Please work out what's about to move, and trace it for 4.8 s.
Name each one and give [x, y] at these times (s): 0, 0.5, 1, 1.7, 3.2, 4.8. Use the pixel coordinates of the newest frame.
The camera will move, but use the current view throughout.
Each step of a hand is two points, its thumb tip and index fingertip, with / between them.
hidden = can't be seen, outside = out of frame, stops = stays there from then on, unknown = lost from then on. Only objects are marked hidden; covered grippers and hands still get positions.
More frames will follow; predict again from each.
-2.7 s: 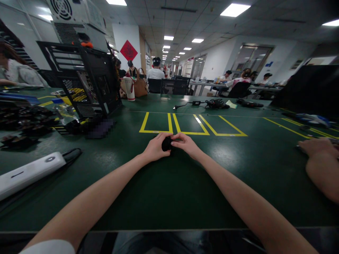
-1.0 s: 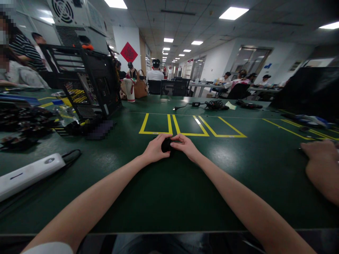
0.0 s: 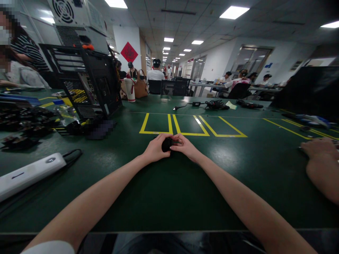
left hand: [170, 151]/[173, 137] [170, 152]/[173, 137] [170, 152]/[173, 137] [170, 151]/[173, 137] [170, 151]/[173, 136] [168, 147]/[167, 135]

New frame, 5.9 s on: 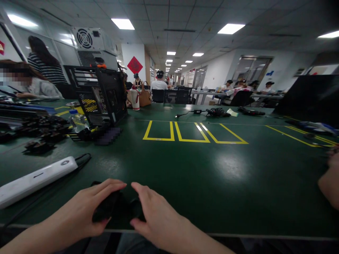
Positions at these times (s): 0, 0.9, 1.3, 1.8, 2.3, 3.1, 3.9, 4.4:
black plastic housing: [107, 203] [91, 200] [132, 169] [162, 147] [171, 147] stops
left hand: [103, 214]/[126, 188] [93, 205]/[103, 190] unknown
right hand: [133, 225]/[131, 184] [122, 222]/[129, 189] [190, 179]/[187, 171] [173, 148]/[172, 146] [176, 147]/[173, 142] [175, 149]/[174, 144] stops

